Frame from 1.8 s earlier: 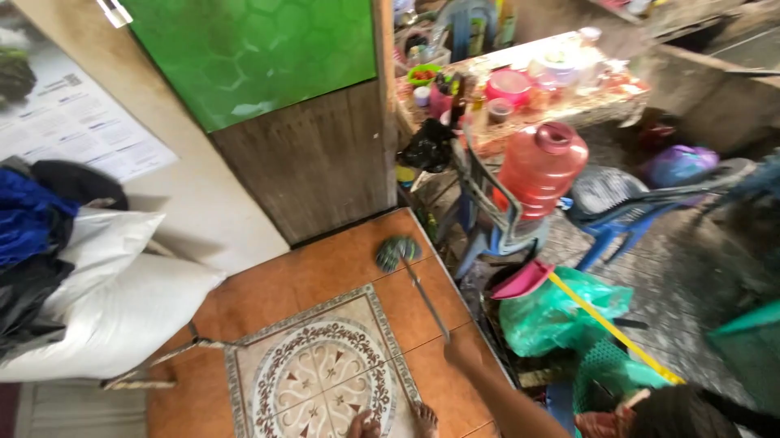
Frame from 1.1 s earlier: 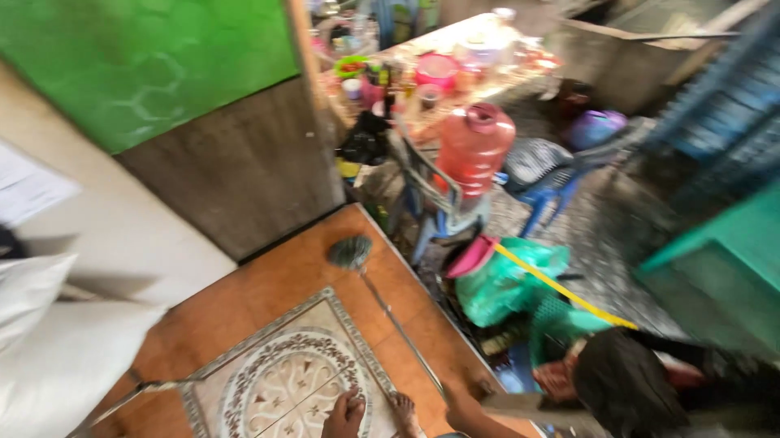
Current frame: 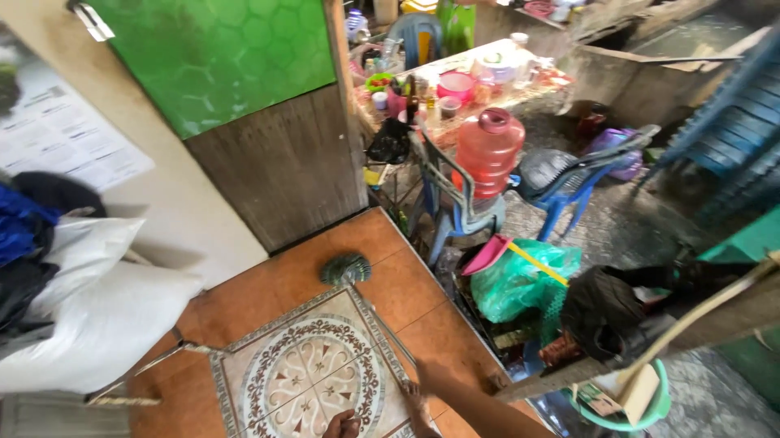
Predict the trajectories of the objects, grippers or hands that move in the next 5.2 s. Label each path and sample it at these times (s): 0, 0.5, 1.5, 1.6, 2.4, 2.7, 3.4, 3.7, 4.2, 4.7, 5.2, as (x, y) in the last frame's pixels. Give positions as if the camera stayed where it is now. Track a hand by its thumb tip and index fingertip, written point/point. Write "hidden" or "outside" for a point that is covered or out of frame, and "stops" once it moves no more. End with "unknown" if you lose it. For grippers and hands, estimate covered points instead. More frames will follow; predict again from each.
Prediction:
green mop with metal handle: (374, 314) (385, 345) (302, 279) (305, 293) (349, 385) (369, 422) outside outside (370, 408) (324, 326) (292, 246)
left hand: (359, 414)/(355, 406) (375, 410)/(372, 404) (307, 423)/(304, 418) (309, 420)/(307, 414) outside outside outside outside outside (328, 417)/(347, 423) (272, 367)/(290, 368)
right hand: (425, 387)/(417, 362) (495, 435)/(473, 404) (344, 336)/(345, 323) (370, 360)/(363, 342) outside outside outside outside outside (372, 379)/(375, 371) (322, 284)/(327, 279)

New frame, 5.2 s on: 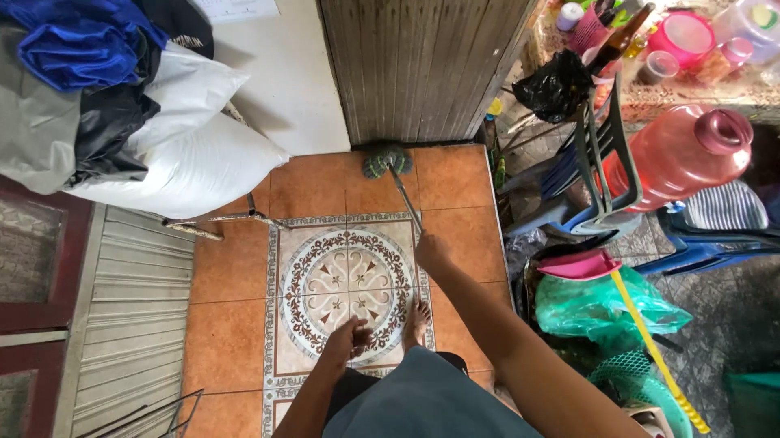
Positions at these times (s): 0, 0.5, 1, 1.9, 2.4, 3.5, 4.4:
green mop with metal handle: (401, 187) (430, 247) (437, 256) (456, 288) (470, 183) (507, 178) (483, 290)
left hand: (352, 318)/(367, 324) (386, 311)/(398, 323) (394, 326)/(403, 338) (403, 319)/(411, 331) (382, 309)/(392, 319) (462, 266)/(467, 279) (396, 331)/(406, 342)
right hand: (421, 244)/(426, 238) (481, 367)/(485, 361) (450, 346)/(457, 341) (478, 423)/(488, 406) (478, 249)/(479, 252) (516, 252)/(517, 249) (496, 420)/(506, 399)

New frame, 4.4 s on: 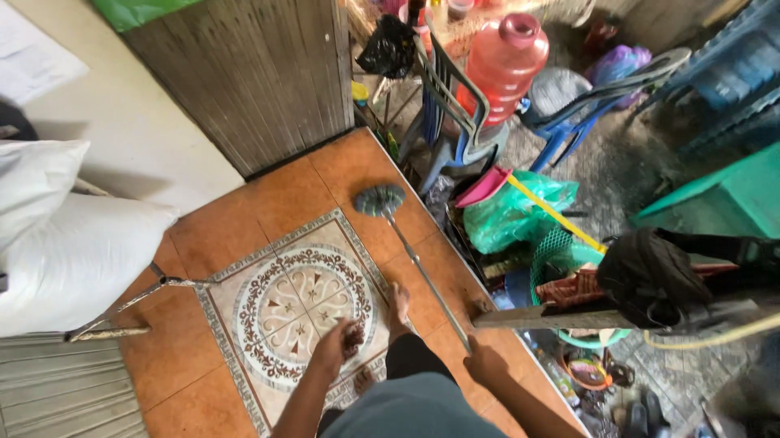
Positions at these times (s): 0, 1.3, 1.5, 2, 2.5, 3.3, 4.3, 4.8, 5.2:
green mop with metal handle: (412, 253) (525, 436) (518, 421) (469, 282) (491, 335) (539, 415) (545, 382) (487, 295) (501, 323)
left hand: (345, 322)/(360, 328) outside outside outside (476, 434)/outside outside outside (487, 383)/(493, 387) (515, 357)/(516, 364)
right hand: (469, 357)/(471, 336) outside outside (502, 341)/(504, 336) (551, 435)/(549, 417) outside outside (544, 366)/(533, 341) outside/(586, 415)

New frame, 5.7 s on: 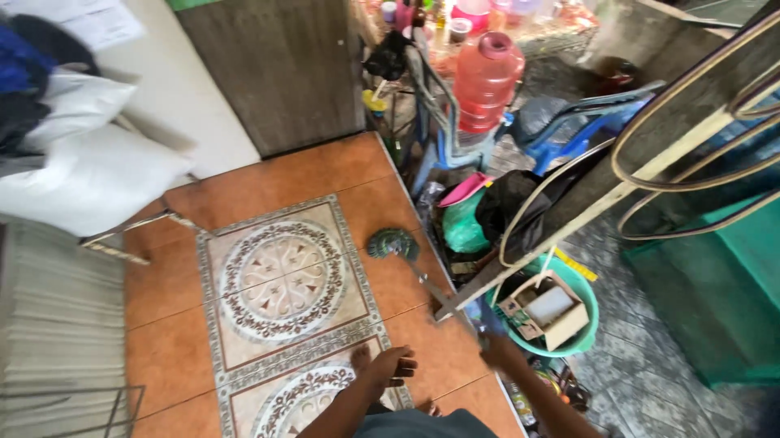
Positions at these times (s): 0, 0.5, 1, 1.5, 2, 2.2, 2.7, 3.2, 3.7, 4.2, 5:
green mop with metal handle: (422, 277) (406, 270) (424, 302) (403, 243) (424, 321) (430, 322) (410, 298) (377, 418) (270, 397) (178, 324) (155, 432)
left hand: (406, 347)/(412, 356) (381, 348)/(390, 357) (403, 344)/(409, 354) (352, 345)/(363, 352) (396, 334)/(404, 341) (395, 365)/(405, 372) (372, 402)/(384, 405) outside outside outside outside
right hand: (482, 350)/(479, 333) (449, 346)/(446, 332) (479, 400)/(475, 377) (435, 305)/(432, 288) (504, 417)/(492, 387) (510, 421)/(499, 387) (456, 374)/(451, 351) outside outside/(370, 423) (240, 350)/(240, 337) outside

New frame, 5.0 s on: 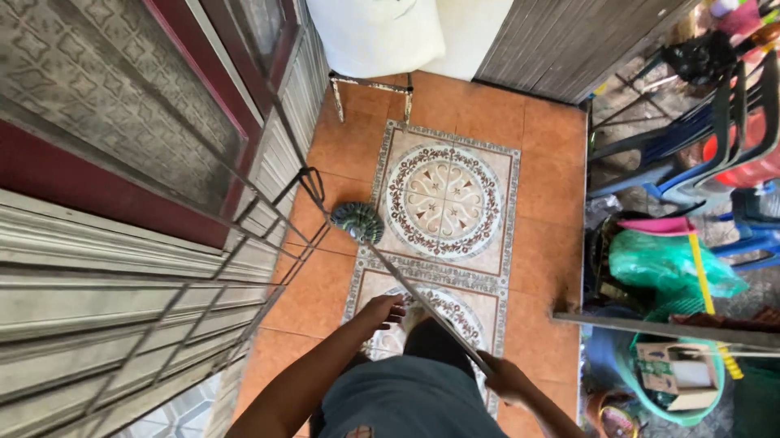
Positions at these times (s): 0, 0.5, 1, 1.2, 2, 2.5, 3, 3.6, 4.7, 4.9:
green mop with metal handle: (392, 270) (347, 179) (319, 181) (335, 206) (309, 136) (320, 144) (351, 243) (344, 231) (430, 395) (432, 365)
metal grille gate: (201, 243) (201, 243) (201, 243) (175, 251) (185, 214) (183, 216) (210, 208) (201, 251) stops
left hand: (400, 297)/(405, 306) (351, 273)/(359, 281) (318, 276)/(328, 277) (296, 252)/(298, 247) (247, 247)/(230, 226) (237, 256)/(224, 232) (265, 230)/(262, 207) (262, 367)/(272, 361) (416, 426)/(421, 426) (383, 398)/(393, 398)
right hand: (487, 379)/(476, 349) (385, 242)/(384, 230) (347, 245)/(347, 236) (385, 286)/(379, 271) (308, 213)/(313, 204) (351, 238)/(356, 222) (412, 364)/(416, 338) (373, 296)/(373, 304) outside outside

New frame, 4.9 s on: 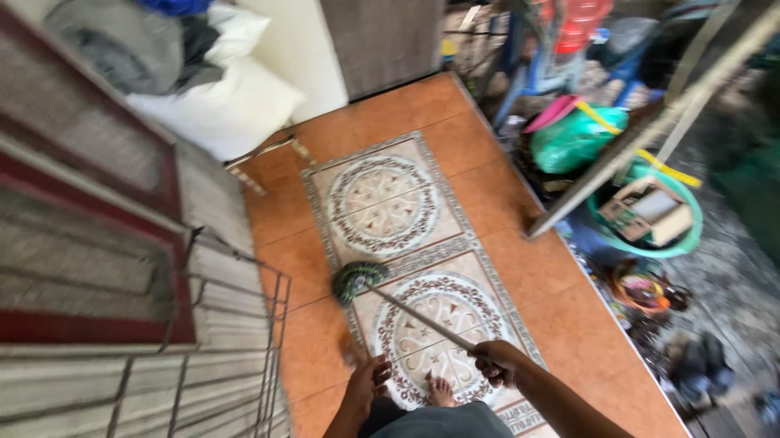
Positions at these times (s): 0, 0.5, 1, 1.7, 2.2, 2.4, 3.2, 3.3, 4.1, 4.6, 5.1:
green mop with metal handle: (397, 304) (315, 233) (287, 182) (401, 310) (372, 301) (322, 273) (258, 220) (261, 223) (361, 345) (323, 350) (280, 327)
metal grille gate: (165, 335) (165, 335) (165, 335) (165, 335) (165, 335) (165, 335) (165, 335) (165, 335) (165, 335) (165, 335) (163, 284)
left hand: (374, 358)/(386, 356) (295, 325)/(306, 325) (261, 367)/(274, 368) (402, 336)/(410, 337) (367, 380)/(376, 377) (324, 382)/(337, 381) (221, 357)/(235, 353) (232, 363)/(245, 358) (385, 406)/(393, 410) (278, 414)/(287, 406) (195, 391)/(196, 371)
right hand: (475, 348)/(471, 356) (361, 281)/(362, 289) (322, 244)/(323, 230) (565, 398)/(544, 379) (476, 341)/(459, 321) (402, 308)/(390, 292) (311, 259)/(303, 246) (326, 268)/(314, 251) (496, 429)/(470, 392) (425, 422)/(407, 391) (347, 414)/(342, 382)

